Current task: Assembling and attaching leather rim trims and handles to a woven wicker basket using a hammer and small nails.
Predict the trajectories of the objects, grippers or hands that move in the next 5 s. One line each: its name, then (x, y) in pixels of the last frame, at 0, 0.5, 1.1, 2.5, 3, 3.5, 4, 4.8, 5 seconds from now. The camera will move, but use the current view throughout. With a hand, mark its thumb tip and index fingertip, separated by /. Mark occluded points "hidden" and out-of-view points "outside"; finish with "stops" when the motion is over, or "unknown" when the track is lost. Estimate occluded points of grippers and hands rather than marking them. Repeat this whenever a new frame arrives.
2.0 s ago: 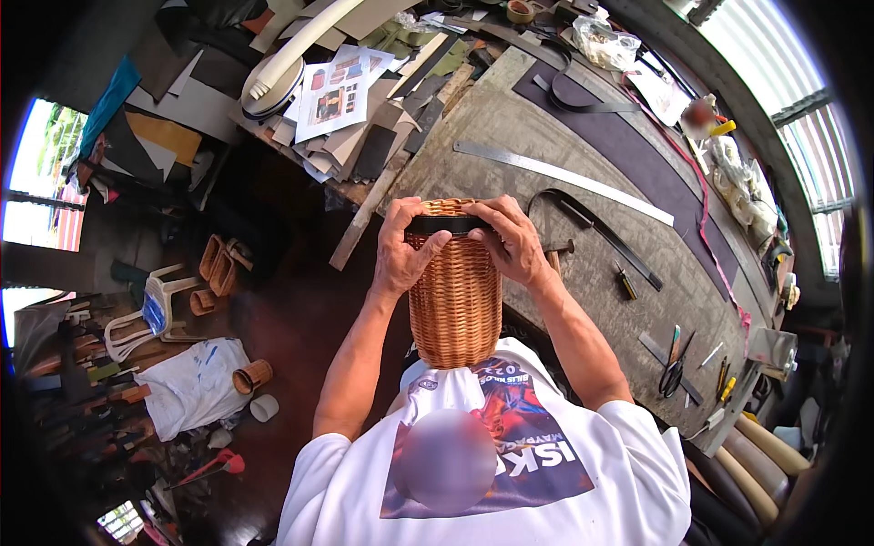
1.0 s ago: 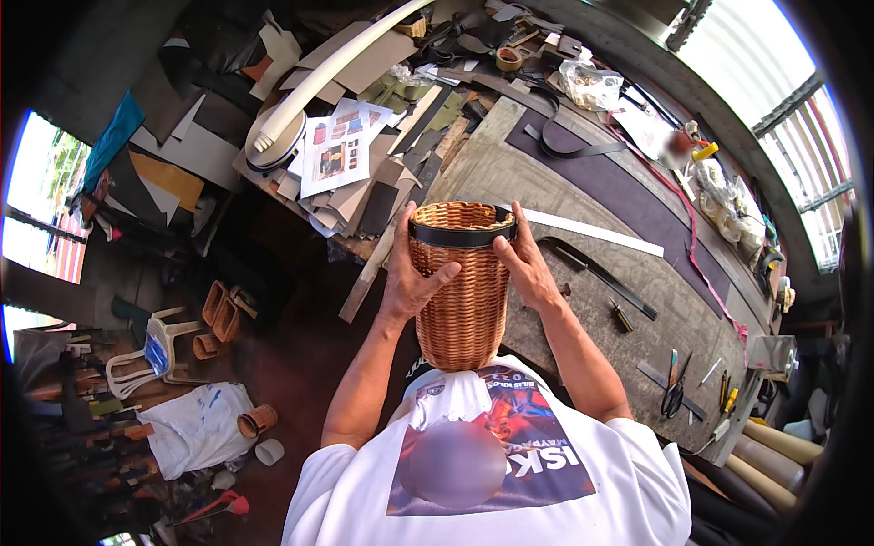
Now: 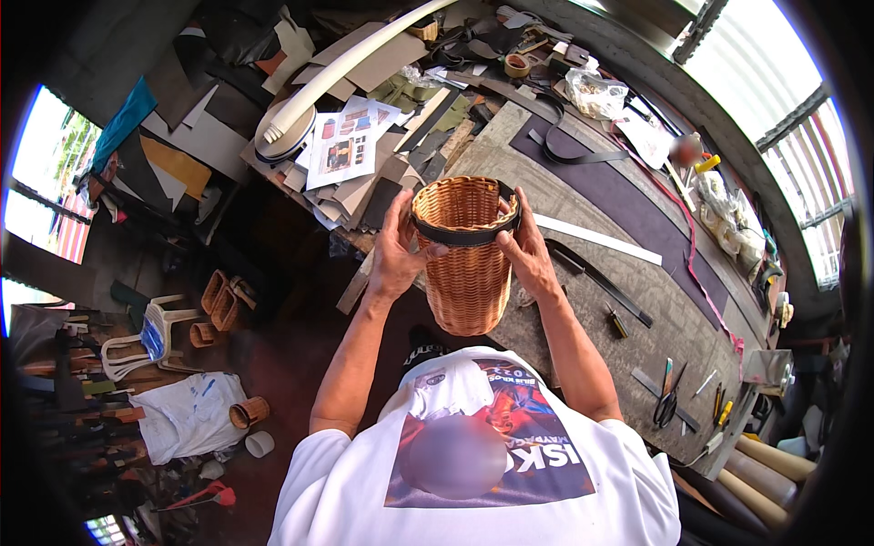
woven wicker basket with black leather rim trim: (466, 257) (465, 244) (463, 244) (471, 265) (464, 291) (471, 294) (469, 294) (462, 247) (461, 239)
left hand: (449, 249)/(409, 189) (453, 249)/(417, 200) (443, 248)/(421, 216) (475, 308)/(420, 260) (469, 344)/(412, 292) (477, 351)/(416, 293) (476, 348)/(415, 294) (461, 270)/(442, 245) (459, 231)/(446, 213)
right hand: (501, 232)/(519, 188) (498, 238)/(513, 190) (489, 251)/(502, 207) (494, 305)/(517, 254) (487, 338)/(511, 284) (489, 340)/(512, 288) (486, 343)/(512, 287) (482, 276)/(503, 230) (479, 238)/(494, 209)

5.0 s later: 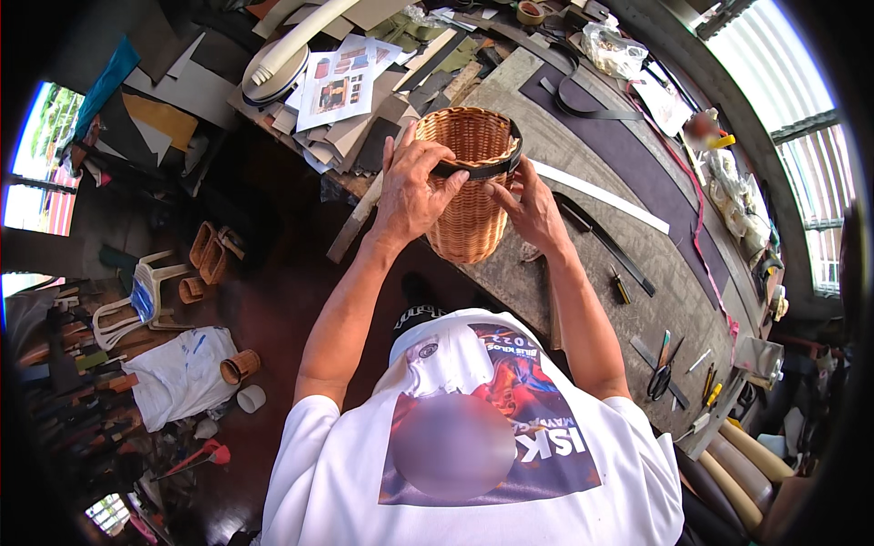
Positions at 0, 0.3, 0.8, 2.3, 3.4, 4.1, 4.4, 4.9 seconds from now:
woven wicker basket with black leather rim trim: (467, 186) (465, 176) (472, 176) (472, 178) (488, 186) (506, 200) (510, 204) (512, 205)
awl with black and yellow handle: (620, 287) (620, 287) (615, 277) (517, 174) (542, 176) (563, 208) (570, 222) (582, 245)
left hand: (466, 177)/(453, 156) (464, 130)/(453, 121) (475, 132)/(468, 129) (478, 116)/(468, 112) (495, 133)/(488, 124) (529, 177)/(520, 176) (533, 180)/(521, 180) (532, 184)/(523, 182)
right hand: (487, 186)/(505, 155) (483, 145)/(495, 128) (611, 277)/(620, 267) (489, 164)/(493, 139) (516, 162)/(512, 144) (541, 197)/(532, 195) (555, 212)/(550, 204) (549, 206)/(535, 211)

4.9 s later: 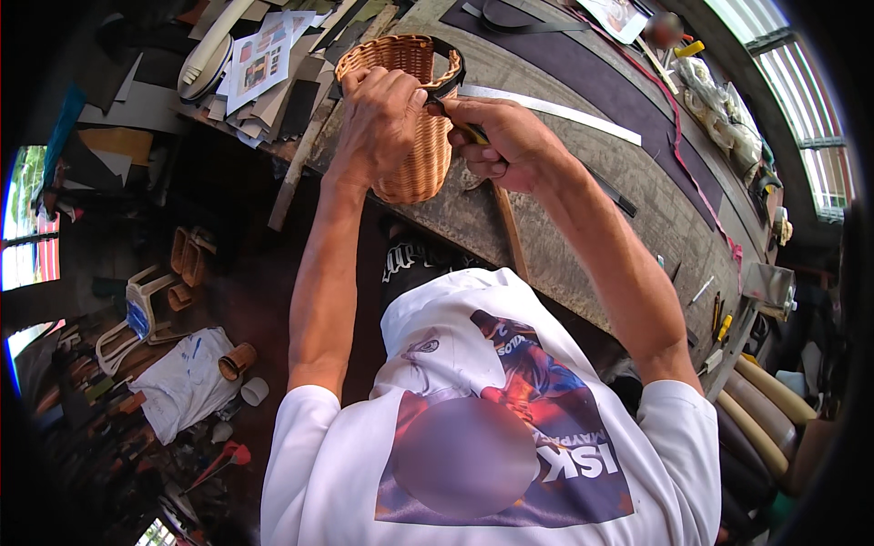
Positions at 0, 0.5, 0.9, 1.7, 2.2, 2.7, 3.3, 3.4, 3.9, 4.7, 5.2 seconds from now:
woven wicker basket with black leather rim trim: (410, 120) (409, 122) (402, 128) (383, 122) (376, 134) (357, 148) (381, 110) (374, 119) (375, 118) (364, 115) (356, 130)
awl with black and yellow handle: (471, 131) (453, 116) (450, 146) (426, 149) (396, 179) (365, 220) (421, 179) (422, 184) (466, 170) (414, 204) (408, 223)
left hand: (426, 91)/(419, 93) (424, 106)/(420, 103) (427, 128)/(424, 116) (404, 145)/(393, 131) (360, 163)/(350, 150) (330, 192)/(322, 184) (350, 144)/(354, 141) (344, 145)/(350, 138) (383, 144)/(376, 132) (353, 164)/(334, 136) (411, 130)/(383, 100)
right hand: (450, 110)/(438, 120) (469, 135)/(464, 113) (447, 139)/(432, 141) (424, 170)/(420, 140) (567, 135)/(565, 122) (709, 138)/(708, 136) (713, 136)/(713, 134) (712, 134)/(713, 132) (477, 123)/(477, 117) (401, 114)/(401, 106) (348, 171)/(359, 165)

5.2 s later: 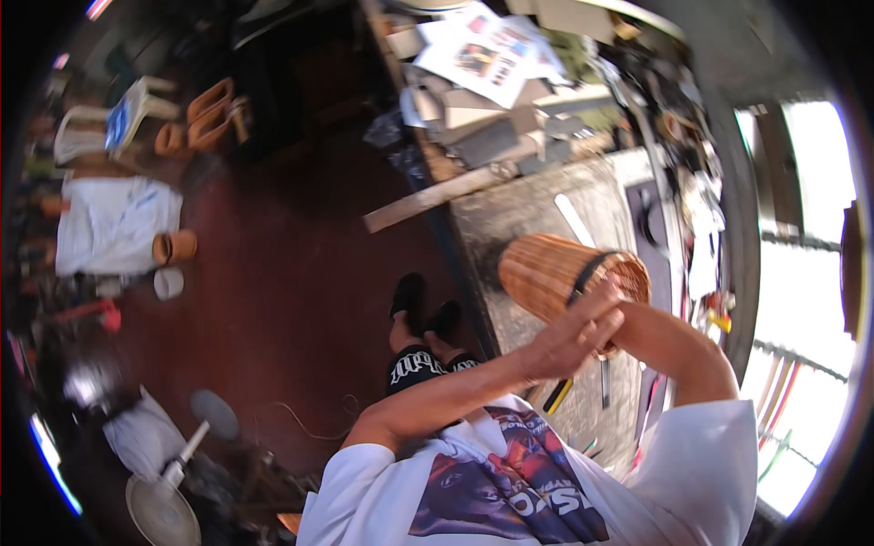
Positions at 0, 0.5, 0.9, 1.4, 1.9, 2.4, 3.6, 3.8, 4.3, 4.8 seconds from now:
woven wicker basket with black leather rim trim: (567, 281) (556, 274) (552, 275) (577, 273) (593, 280) (581, 276) (580, 278) (578, 277) (582, 274) (574, 274)
awl with black and yellow handle: (559, 393) (561, 389) (564, 379) (553, 376) (563, 376) (552, 361) (550, 360) (551, 361) stops
left hand: (601, 326)/(621, 310) (617, 325)/(626, 296) (610, 305)/(617, 275) (584, 293)/(604, 277) (583, 298)/(592, 293) (569, 322)/(572, 318) (557, 339)/(570, 318) (553, 343)/(571, 318) (563, 338)/(572, 318) (561, 319)/(562, 315)
right hand: (505, 274)/(509, 270) (559, 289)/(555, 282) (605, 289)/(601, 281) (597, 277)/(592, 278) (559, 369)/(573, 359) (546, 353)/(544, 348) (543, 354)/(543, 348) (545, 352)/(546, 350) (550, 346)/(551, 347) (550, 346)/(551, 347)

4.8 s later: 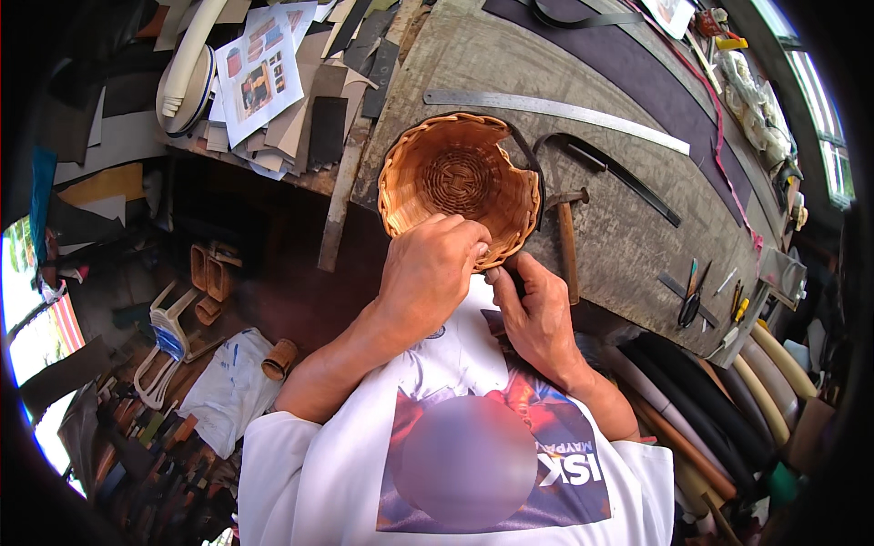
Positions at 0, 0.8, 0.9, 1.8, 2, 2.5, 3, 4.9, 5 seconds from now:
woven wicker basket with black leather rim trim: (460, 190) (460, 189) (460, 189) (468, 188) (469, 187) (466, 149) (464, 186) (464, 185) (465, 179)
awl with black and yellow handle: (518, 283) hidden hidden hidden hidden (551, 239) hidden (647, 232) (647, 232)
left hand: (479, 248)/(482, 241) (481, 241)/(478, 238) (482, 241)/(478, 238) (488, 276)/(490, 240) (493, 274)/(493, 245) (482, 234)/(490, 214) (463, 139)/(465, 133) (404, 134)/(391, 141) (401, 137)/(389, 143)
right hand: (496, 277)/(501, 274) (494, 276)/(504, 276) (494, 276)/(504, 277) (503, 275)/(509, 273) (505, 274)/(511, 276) (508, 230)/(536, 208) (492, 140)/(488, 122) (669, 188)/(675, 180) (685, 179)/(689, 173)

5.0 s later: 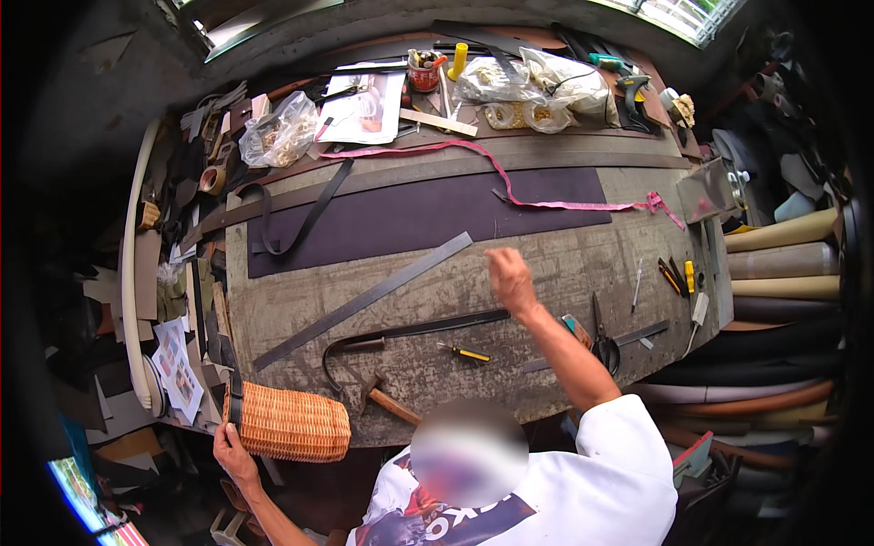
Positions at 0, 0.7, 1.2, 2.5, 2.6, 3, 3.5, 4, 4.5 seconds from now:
woven wicker basket with black leather rim trim: (285, 420) (291, 426) (282, 428) (262, 498) (266, 500) (304, 505) (348, 504) (327, 496) (300, 477)
left hand: (229, 424)/(232, 424) (236, 440)/(242, 446) (248, 420)/(250, 418) (225, 465)/(233, 463) (230, 467)/(236, 465) (260, 484)/(267, 483) (306, 492)/(313, 492) (293, 474)/(296, 471) (275, 445)/(270, 436)
right hand: (492, 263)/(492, 255) (509, 117)/(514, 118) (337, 348)/(335, 344) (250, 474)/(233, 474) (261, 479)/(235, 478) (294, 504)/(269, 490) (355, 487)/(344, 450) (347, 514)/(341, 469) (308, 496)/(315, 459)

